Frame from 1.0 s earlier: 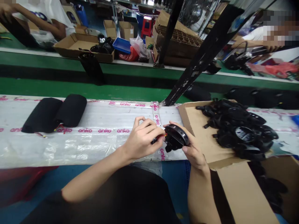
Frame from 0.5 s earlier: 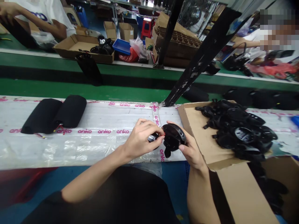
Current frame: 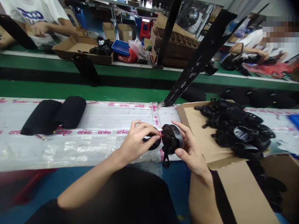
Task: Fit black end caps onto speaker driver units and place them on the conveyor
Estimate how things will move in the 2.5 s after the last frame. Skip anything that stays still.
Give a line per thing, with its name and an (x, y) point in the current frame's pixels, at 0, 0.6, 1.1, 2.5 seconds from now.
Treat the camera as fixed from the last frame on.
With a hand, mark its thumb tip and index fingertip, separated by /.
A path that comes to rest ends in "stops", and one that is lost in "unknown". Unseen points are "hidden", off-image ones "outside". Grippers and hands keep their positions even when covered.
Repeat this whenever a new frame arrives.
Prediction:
black fabric speaker body: (152, 141) (142, 138) (149, 141) (150, 142)
black end cap with strap: (171, 139) (157, 138) (150, 138) (151, 138)
left hand: (159, 135)/(159, 135) (147, 138)/(148, 129) (142, 130)/(149, 126) (141, 132)/(151, 127)
right hand: (173, 151)/(171, 122) (152, 152)/(157, 124) (160, 140)/(164, 129) (152, 152)/(160, 135)

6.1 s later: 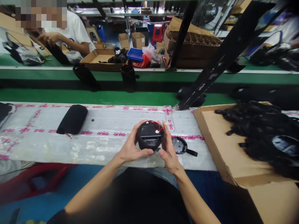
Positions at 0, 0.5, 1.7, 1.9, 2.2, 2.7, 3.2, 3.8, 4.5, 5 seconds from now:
black fabric speaker body: (149, 136) (157, 144) (156, 143) (156, 145) (157, 145) (157, 146) (156, 147) (155, 148) (156, 148) (158, 146)
black end cap with strap: (179, 146) (179, 146) (179, 146) (179, 146) (179, 146) (179, 146) (179, 146) (179, 146) (179, 146) (185, 141)
left hand: (152, 152)/(145, 121) (159, 152)/(153, 132) (161, 128)/(161, 138) (161, 132)/(160, 141) (161, 134)/(158, 140) (158, 135)/(155, 142) (163, 134)/(160, 138) (147, 144)/(149, 152) (149, 160)/(153, 148) (155, 150)/(151, 143)
right hand: (157, 150)/(163, 125) (160, 149)/(162, 134) (166, 138)/(164, 135) (167, 144)/(162, 145) (171, 130)/(168, 133) (169, 140)/(168, 143) (168, 138)/(173, 148) (164, 139)/(170, 148) (175, 132)/(169, 137) (180, 145)/(180, 132)

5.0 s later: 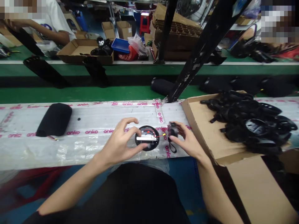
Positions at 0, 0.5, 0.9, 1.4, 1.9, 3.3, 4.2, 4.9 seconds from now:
black fabric speaker body: (147, 138) (153, 141) (150, 141) (149, 140) (147, 140) (144, 141) (145, 141) (146, 140)
black end cap with strap: (173, 131) (170, 144) (173, 133) (166, 139) (162, 134) (151, 142) (142, 138) (145, 138)
left hand: (145, 143)/(140, 136) (164, 140)/(160, 131) (159, 134)/(161, 132) (160, 133)/(155, 133) (151, 142)/(157, 141) (148, 133)/(150, 130) (134, 134)/(138, 128) (138, 131)/(142, 128)
right hand: (168, 136)/(169, 123) (177, 144)/(162, 134) (179, 133)/(168, 121) (168, 145)/(165, 119) (169, 135)/(162, 120) (151, 159)/(158, 123) (156, 140)/(158, 132) (154, 137)/(158, 128)

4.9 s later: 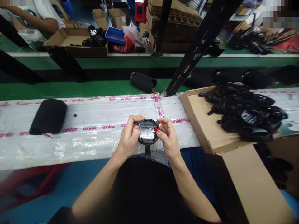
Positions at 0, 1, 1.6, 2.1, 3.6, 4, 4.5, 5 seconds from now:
black fabric speaker body: (147, 134) (146, 134) (145, 136) (148, 134) (148, 134) (145, 134) (129, 122) (103, 63)
black end cap with strap: (148, 131) (147, 132) (145, 133) (148, 132) (148, 131) (146, 132) (130, 118) (100, 55)
black fabric speaker body: (143, 82) (143, 82) (143, 82) (143, 82) (143, 82) (143, 82) (124, 80) (155, 119)
left hand: (138, 125)/(143, 122) (136, 126)/(139, 126) (134, 128)/(146, 121) (135, 128)/(142, 121) (136, 125)/(147, 120) (129, 134)/(141, 116) (134, 135)/(128, 111) (112, 72)/(102, 64)
right hand: (155, 131)/(158, 122) (156, 134)/(155, 129) (155, 133)/(155, 129) (158, 130)/(157, 126) (152, 143)/(156, 127) (163, 121)/(159, 114) (129, 84)/(133, 77) (162, 129)/(150, 108)

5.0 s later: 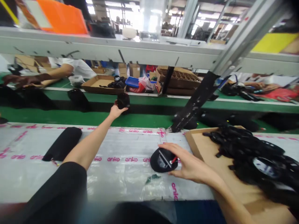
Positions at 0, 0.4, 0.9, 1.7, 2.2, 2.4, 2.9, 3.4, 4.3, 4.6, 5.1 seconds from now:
black fabric speaker body: (123, 103) (128, 109) stops
black end cap with strap: (123, 98) (128, 103) stops
black fabric speaker body: (164, 160) (163, 164) (162, 168) (161, 167) (161, 169) (160, 170) (159, 170) (162, 169) stops
black end cap with strap: hidden hidden hidden hidden hidden hidden hidden (251, 173) (233, 172) (176, 165) (174, 165)
left hand: (128, 108)/(121, 101) (137, 139)/(137, 126) (162, 181)/(157, 152) (164, 154)/(167, 160) (167, 157)/(167, 162) (163, 157)/(158, 162) (165, 157)/(162, 161) (150, 170)/(155, 171) (155, 170)/(156, 178) (156, 173)/(156, 182) (155, 179)/(165, 179)
right hand: (170, 171)/(159, 146) (163, 181)/(181, 154) (165, 177)/(170, 155) (164, 174)/(169, 155) (170, 163)/(167, 171) (169, 163)/(165, 172) (168, 164)/(166, 170) (243, 175)/(246, 175) (236, 175)/(236, 178) (180, 176)/(177, 173) (184, 176)/(166, 159)

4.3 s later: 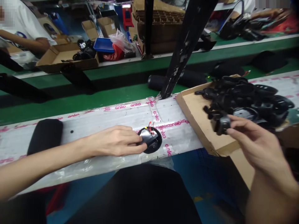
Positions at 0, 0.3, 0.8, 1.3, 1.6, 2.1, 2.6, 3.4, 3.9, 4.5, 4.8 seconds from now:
black fabric speaker body: (149, 140) (148, 139) (148, 140) (147, 135) (148, 136) (151, 136) (151, 136) (151, 136) (150, 136) (142, 140) (148, 139)
black end cap with strap: (221, 123) (167, 130) (165, 131) (168, 131) (179, 125) (174, 129) (173, 130) (169, 131) (167, 132) (151, 135) (148, 136)
left hand: (138, 143)/(143, 149) (141, 145)/(142, 153) (140, 152)/(150, 148) (154, 148)/(140, 123) (150, 130)/(145, 130) (158, 127)/(158, 127) (159, 127)/(158, 129) (159, 128)/(158, 127) (159, 131)/(157, 128) (138, 128)/(145, 126) (139, 129)/(147, 124)
right hand: (224, 125)/(223, 128) (171, 139)/(168, 137) (175, 137)/(157, 127) (173, 139)/(160, 126) (182, 123)/(172, 115) (177, 136)/(174, 112) (174, 143)/(171, 113) (170, 136)/(167, 115) (169, 143)/(164, 116) (147, 153)/(147, 122) (149, 150)/(151, 119)

